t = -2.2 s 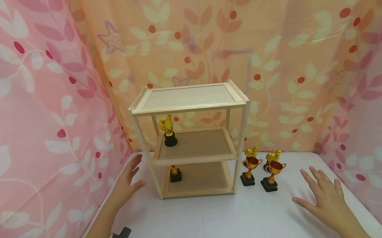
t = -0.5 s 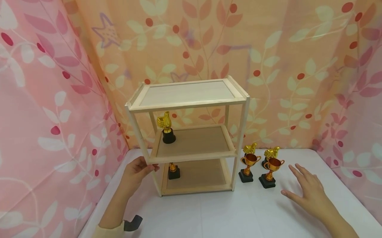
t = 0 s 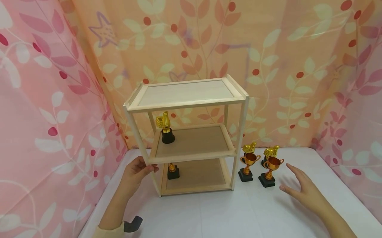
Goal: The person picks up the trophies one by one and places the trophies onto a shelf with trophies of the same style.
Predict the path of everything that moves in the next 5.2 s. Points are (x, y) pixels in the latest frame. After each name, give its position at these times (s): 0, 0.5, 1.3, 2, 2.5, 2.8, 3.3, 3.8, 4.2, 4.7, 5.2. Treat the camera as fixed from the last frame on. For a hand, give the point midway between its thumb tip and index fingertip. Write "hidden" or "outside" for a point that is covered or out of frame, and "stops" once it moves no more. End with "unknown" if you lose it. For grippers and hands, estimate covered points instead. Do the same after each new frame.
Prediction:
copper cup trophy with black base: (270, 172) (270, 172) (271, 172) (270, 172) (274, 166) (278, 160) (283, 152) (278, 151) (267, 151) (257, 156) (247, 163)
right hand: (284, 175) (278, 174) (271, 178) (269, 180) (273, 174) (277, 169) (279, 161) (275, 161) (264, 163) (252, 169) (244, 175)

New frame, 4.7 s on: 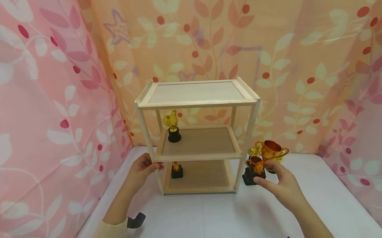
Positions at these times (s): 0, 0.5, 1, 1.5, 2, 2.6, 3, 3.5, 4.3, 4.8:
copper cup trophy with black base: (264, 159) (254, 166) (243, 173) (234, 177) (223, 181) (211, 184) (206, 181) (204, 177) (199, 172) (196, 169)
right hand: (258, 172) (250, 178) (239, 184) (231, 188) (220, 190) (209, 193) (205, 190) (202, 185) (197, 178) (195, 175)

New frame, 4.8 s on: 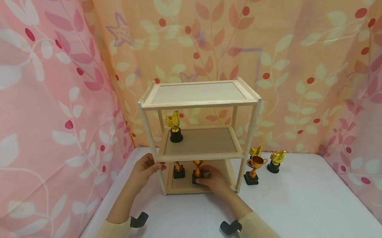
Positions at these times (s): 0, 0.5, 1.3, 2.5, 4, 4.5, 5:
right hand: (197, 175) (195, 172) (195, 171) (194, 169) (202, 174) (204, 178) (226, 174)

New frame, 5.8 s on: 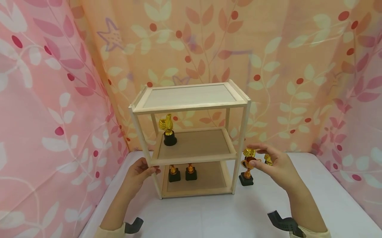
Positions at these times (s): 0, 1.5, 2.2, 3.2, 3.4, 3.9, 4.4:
right hand: (250, 156) (256, 160) (255, 170) (250, 176) (250, 178) (250, 179) (251, 174)

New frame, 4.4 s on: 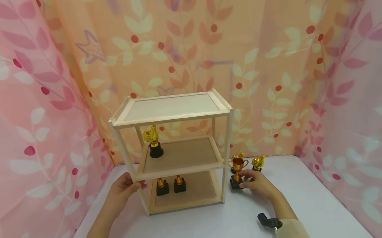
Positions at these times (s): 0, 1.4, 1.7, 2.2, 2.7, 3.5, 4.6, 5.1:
copper cup trophy with black base: (237, 173) (250, 148) (251, 147) (256, 144) (256, 146) (233, 156) (202, 175) (194, 183)
right hand: (240, 180) (250, 159) (252, 158) (255, 157) (253, 161) (233, 171) (204, 187) (195, 195)

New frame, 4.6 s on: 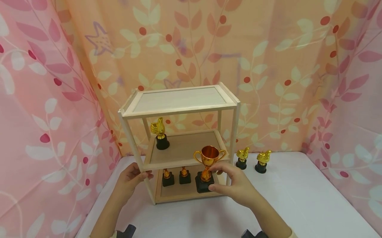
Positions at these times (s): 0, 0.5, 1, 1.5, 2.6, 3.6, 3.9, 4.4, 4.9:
copper cup trophy with black base: (207, 168) (199, 175) (193, 180) (193, 182) (197, 180) (201, 174) stops
right hand: (209, 179) (200, 187) (196, 190) (195, 190) (199, 186) (202, 179) (203, 177) stops

